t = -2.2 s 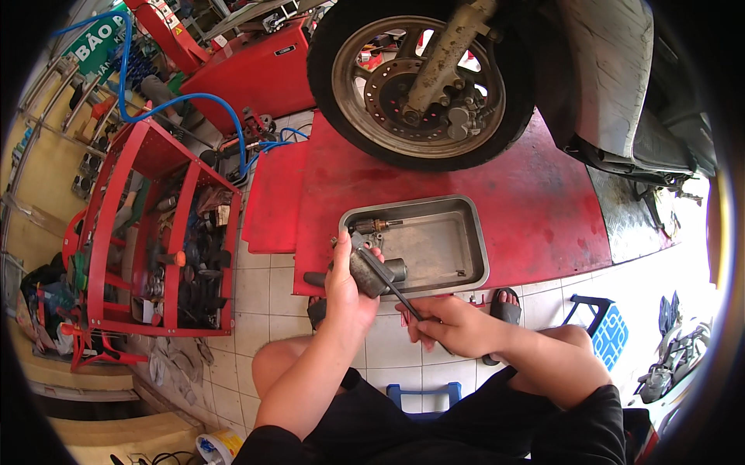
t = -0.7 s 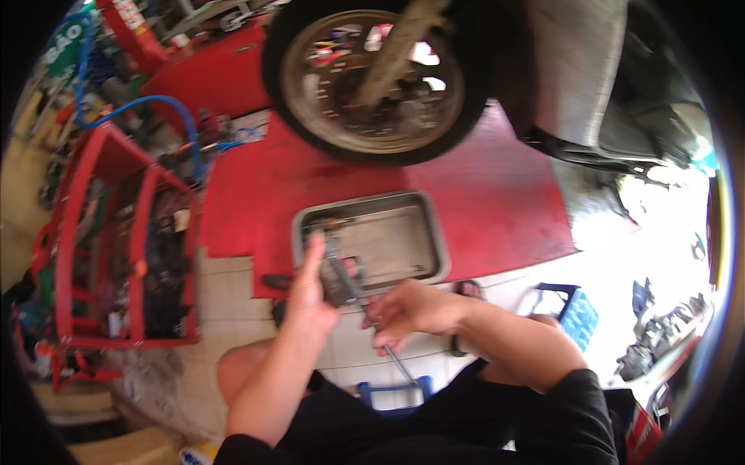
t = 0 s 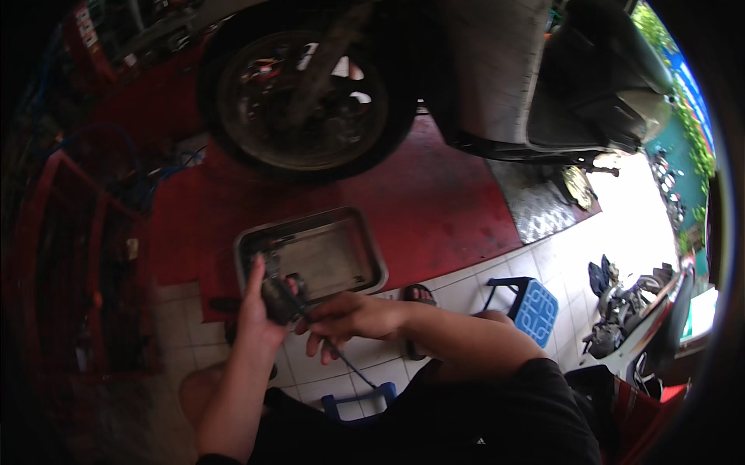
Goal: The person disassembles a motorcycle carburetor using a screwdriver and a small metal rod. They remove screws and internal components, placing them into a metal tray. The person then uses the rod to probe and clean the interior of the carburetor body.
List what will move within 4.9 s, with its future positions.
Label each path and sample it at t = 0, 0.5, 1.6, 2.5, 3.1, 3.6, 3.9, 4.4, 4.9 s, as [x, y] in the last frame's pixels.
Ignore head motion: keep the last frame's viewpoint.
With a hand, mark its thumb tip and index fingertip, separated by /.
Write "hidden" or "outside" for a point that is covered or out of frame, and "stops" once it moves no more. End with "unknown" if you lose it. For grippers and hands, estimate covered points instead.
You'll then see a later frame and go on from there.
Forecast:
dark cylindrical motor housing: [278, 301] [294, 306] [296, 309] [292, 305] stops
dark metal end cap: [268, 270] [287, 273] [289, 276] [285, 272] stops
left hand: [256, 257]/[272, 270] [272, 260]/[287, 273] [272, 262]/[290, 276] [266, 259]/[287, 273] stops
right hand: [314, 335]/[302, 335] [326, 351]/[313, 345] [329, 348]/[323, 339] [329, 346]/[319, 348] [328, 355]/[319, 348] [335, 357]/[324, 346] [329, 356]/[320, 345] [329, 345]/[318, 341] [332, 353]/[330, 338]

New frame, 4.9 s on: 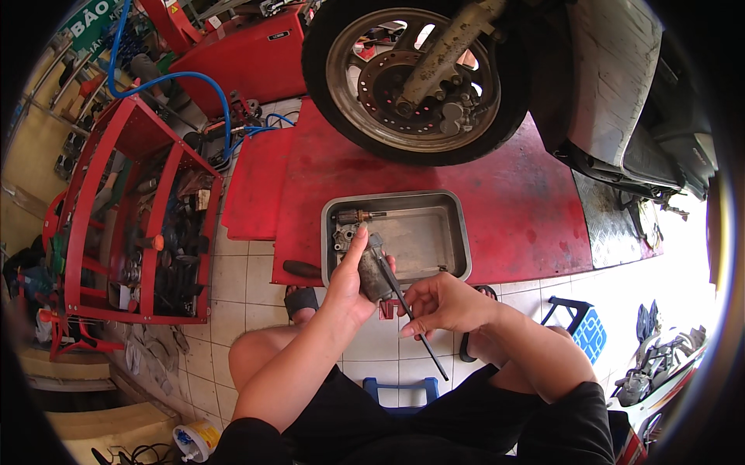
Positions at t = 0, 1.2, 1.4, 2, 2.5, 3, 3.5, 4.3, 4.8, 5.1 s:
dark cylindrical motor housing: [375, 276] [368, 269] [369, 270] [366, 269] [365, 270] [386, 275] [409, 285] [379, 251] [384, 252] [397, 266]
long screwdriver rod: [413, 319] [482, 292] [483, 284] [498, 267] [499, 252] [473, 244] [439, 255] [451, 230] [439, 198] [429, 264]
dark metal end cap: [374, 242] [358, 236] [359, 236] [358, 235] [357, 237] [379, 243] [420, 276] [428, 226] stops
dark motor armature: hidden hidden hidden hidden hidden hidden hidden [383, 245] [386, 248] [403, 264]
left hand: [359, 226]/[373, 245] [348, 219]/[359, 234] [349, 220]/[359, 234] [347, 221]/[356, 234] [343, 220]/[356, 236] [400, 262]/[382, 225] [425, 303]/[405, 229] [405, 263]/[366, 205] [410, 268]/[380, 204] [416, 283]/[394, 209]
right hand: [404, 334]/[403, 319] [483, 295]/[475, 285] [488, 291]/[478, 282] [479, 278]/[479, 280] [480, 264]/[478, 264] [440, 260]/[439, 235] [416, 302]/[430, 264] [425, 241]/[443, 226] [421, 212]/[436, 215] [403, 280]/[428, 261]

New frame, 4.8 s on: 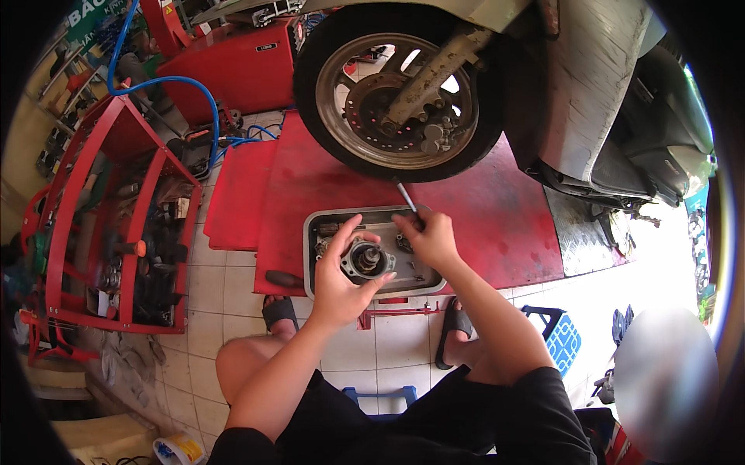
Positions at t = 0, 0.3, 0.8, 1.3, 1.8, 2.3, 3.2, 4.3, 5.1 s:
dark cylindrical motor housing: [365, 262] [378, 274] [401, 287] [403, 288] [406, 293] [421, 304] [368, 235] [340, 229] [347, 230]
long screwdriver rod: [416, 213] [408, 273] [419, 304] [428, 295] [450, 289] [477, 295] [431, 242] [415, 240] [425, 247]
dark motor armature: [368, 258] [383, 273] [405, 283] [413, 282] [425, 282] [420, 271] [412, 256] [399, 260] [400, 268]
left hand: [390, 276]/[362, 218] [396, 290]/[377, 222] [411, 298]/[399, 228] [418, 306]/[402, 283] [417, 311]/[413, 282] [425, 336]/[422, 307] [385, 254]/[374, 233] [364, 246]/[352, 235] [371, 248]/[359, 237]
right hand: [398, 225]/[412, 228] [385, 287]/[407, 270] [396, 287]/[423, 291] [402, 292]/[433, 287] [420, 271]/[444, 289] [437, 281]/[454, 297] [408, 248]/[424, 246] [392, 251]/[402, 240] [398, 263]/[402, 244]

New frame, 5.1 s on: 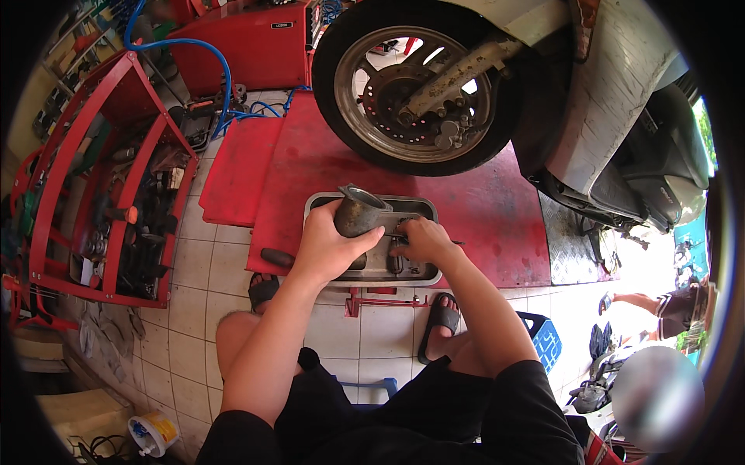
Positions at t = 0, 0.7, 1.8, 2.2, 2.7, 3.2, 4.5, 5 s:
dark cylindrical motor housing: [357, 212] [368, 225] [427, 223] [401, 206] [403, 210] [406, 209] [422, 210] [423, 211]
long screwdriver rod: [424, 239] [430, 242] [420, 212] [417, 205] [426, 207] [433, 215] hidden hidden
left hand: [381, 232]/[368, 221] [397, 244]/[388, 214] [386, 296]/[382, 231] [375, 297]/[369, 246] [373, 296]/[366, 249] [376, 295]/[370, 250] [363, 299]/[360, 250] [331, 277]/[334, 241]
right hand: [396, 253]/[401, 234] [400, 268]/[400, 223] [421, 236]/[431, 209] [393, 219]/[406, 194] [401, 221]/[411, 205] [402, 220]/[413, 200] [414, 235]/[415, 221] [417, 255]/[414, 242]

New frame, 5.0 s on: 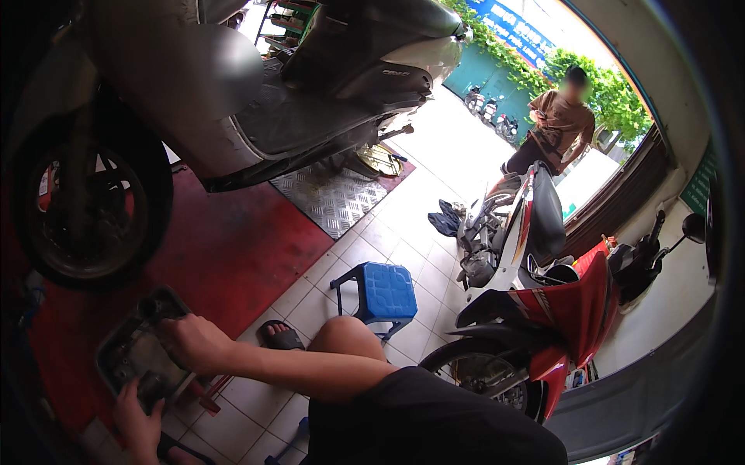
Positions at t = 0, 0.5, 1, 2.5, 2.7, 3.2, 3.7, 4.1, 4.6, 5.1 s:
long screwdriver rod: hidden hidden [156, 340] [169, 317] [164, 318] [170, 312] [135, 344] [131, 323] [153, 335] [149, 314]
gray cylindrical motor housing: [151, 387] [151, 387] [151, 387] [151, 387] [151, 387] [149, 380] [149, 381] [49, 383] [81, 409] [82, 405]
left hand: [160, 408]/[135, 381] [149, 387]/[125, 366] [155, 402]/[130, 373] [146, 395]/[148, 377] [148, 396]/[150, 377] [155, 397]/[145, 364] [156, 396]/[144, 368] unknown
right hand: [177, 348]/[168, 338] [173, 346]/[154, 331] [175, 339]/[168, 330] [178, 321]/[174, 317] [176, 320]/[171, 317] [176, 319]/[170, 316] [150, 341]/[149, 331] [143, 330]/[144, 321] [136, 337]/[149, 350] [136, 316]/[138, 324]

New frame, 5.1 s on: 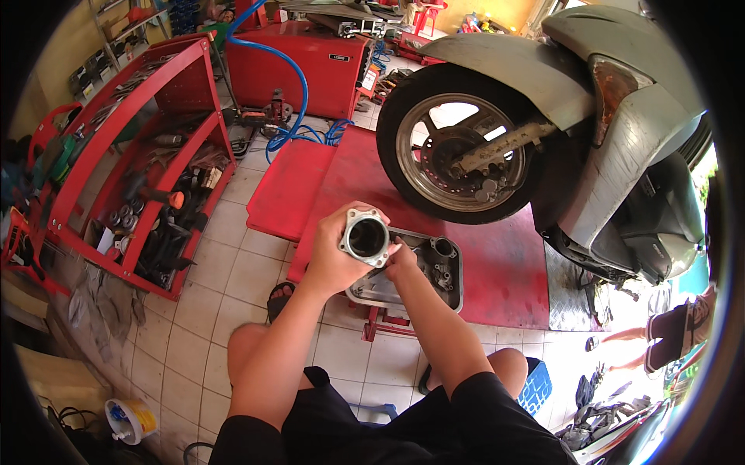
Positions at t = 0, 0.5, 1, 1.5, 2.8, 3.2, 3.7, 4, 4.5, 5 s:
long screwdriver rod: [438, 250] [451, 238] [499, 291] [470, 326] [458, 358] [453, 361] [449, 277] [370, 251] [417, 263] [479, 278]
gray cylindrical motor housing: [365, 237] [363, 236] [406, 294] [419, 300] [423, 329] [425, 334] [348, 232] [331, 230] [351, 236] [403, 290]
copper-toned motor armature: [394, 241] [407, 239] [459, 281] [462, 292] [445, 324] [441, 330] [349, 222] [321, 211] [353, 222] [427, 285]
silver metal end cap: [366, 256] [366, 256] [366, 256] [366, 256] [366, 256] [366, 256] [366, 256] [366, 256] [379, 258] [463, 278]
left hand: [394, 250]/[378, 225] [389, 248]/[377, 227] [417, 307]/[418, 284] [433, 321]/[432, 294] [432, 345]/[434, 321] [434, 343]/[440, 321] [373, 236]/[362, 222] [351, 213]/[335, 203] [381, 236]/[370, 222] [416, 312]/[402, 277]
right hand: [393, 235]/[388, 240] [435, 229]/[432, 243] [479, 267]/[476, 271] [458, 294]/[470, 288] [434, 342]/[446, 332] [430, 346]/[443, 337] [436, 271]/[437, 264] [377, 278]/[375, 243] [382, 274]/[384, 240] [479, 293]/[449, 266]

